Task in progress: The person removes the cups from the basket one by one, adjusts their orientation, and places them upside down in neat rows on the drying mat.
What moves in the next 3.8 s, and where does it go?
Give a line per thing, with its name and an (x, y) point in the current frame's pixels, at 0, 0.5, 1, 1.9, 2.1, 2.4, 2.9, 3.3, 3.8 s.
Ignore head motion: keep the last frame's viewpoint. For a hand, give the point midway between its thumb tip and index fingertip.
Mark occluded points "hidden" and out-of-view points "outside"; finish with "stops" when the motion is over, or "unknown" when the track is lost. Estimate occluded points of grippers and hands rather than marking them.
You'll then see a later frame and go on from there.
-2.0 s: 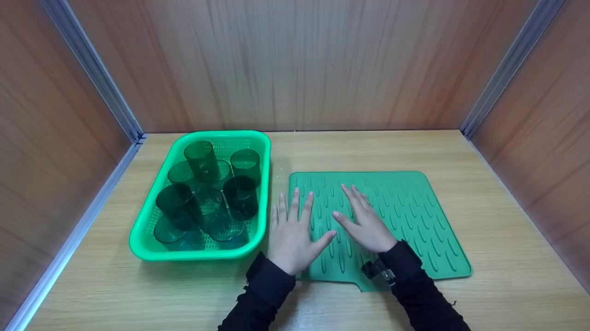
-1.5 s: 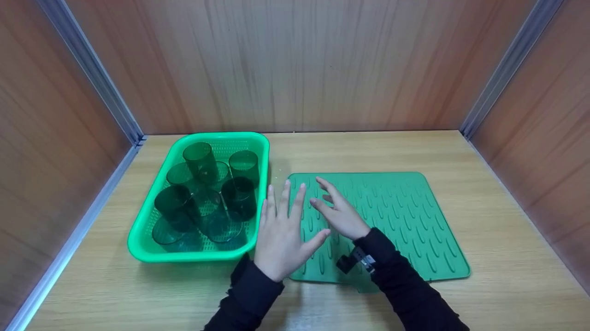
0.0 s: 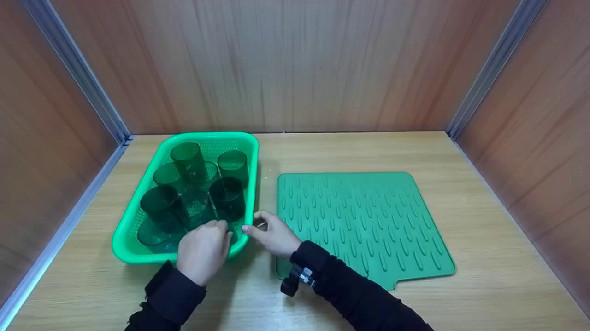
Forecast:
small teal cup: (219, 226) (228, 227) (261, 201) (314, 200) (314, 198) (319, 191) (323, 173) (307, 179) (304, 182)
left hand: (222, 236) (221, 222) (257, 213) (299, 214) (299, 216) (298, 216) (308, 253) (306, 281) unknown
right hand: (242, 228) (252, 219) (315, 184) (324, 185) (326, 183) (327, 174) (321, 159) (299, 168) (292, 171)

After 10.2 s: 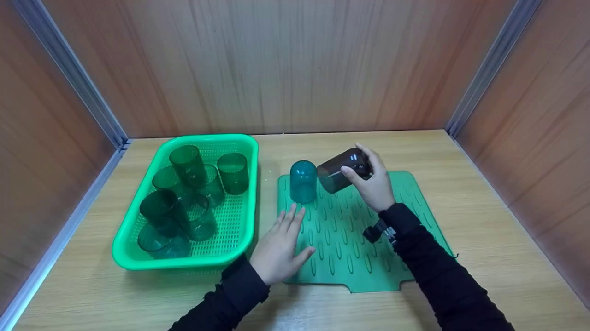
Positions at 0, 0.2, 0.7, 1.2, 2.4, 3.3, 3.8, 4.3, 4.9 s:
dark brown cup: (344, 170) (351, 169) (352, 177) (346, 182) stops
left hand: (306, 228) (305, 246) (302, 266) (302, 267) (302, 261) (269, 196) (245, 190) (222, 202) (199, 207)
right hand: (347, 157) (351, 158) (345, 165) (337, 170) (335, 164) (278, 186) (243, 211) (236, 213) (237, 213)

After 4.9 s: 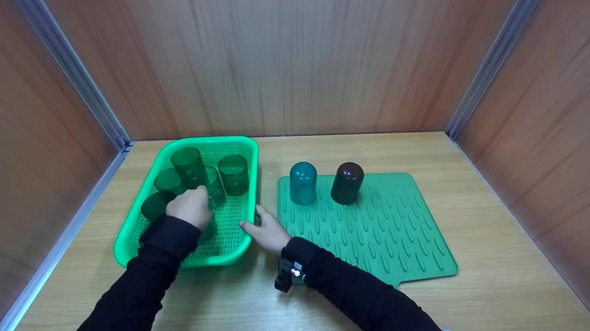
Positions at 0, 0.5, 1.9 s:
translucent amber cup: (203, 222) (206, 223) (281, 182)
left hand: (199, 207) (200, 208) (269, 190)
right hand: (237, 213) (237, 214) (294, 171)

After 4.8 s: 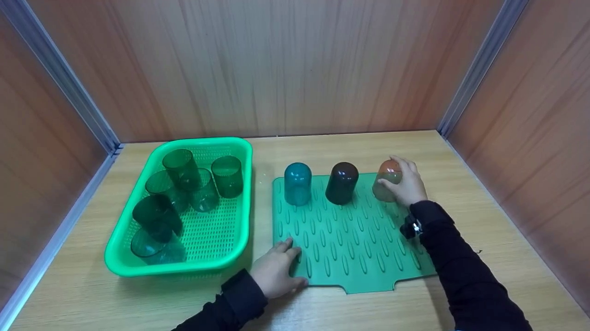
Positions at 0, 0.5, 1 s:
left hand: (300, 265) (299, 250) (287, 212)
right hand: (381, 168) (360, 157) (316, 168)

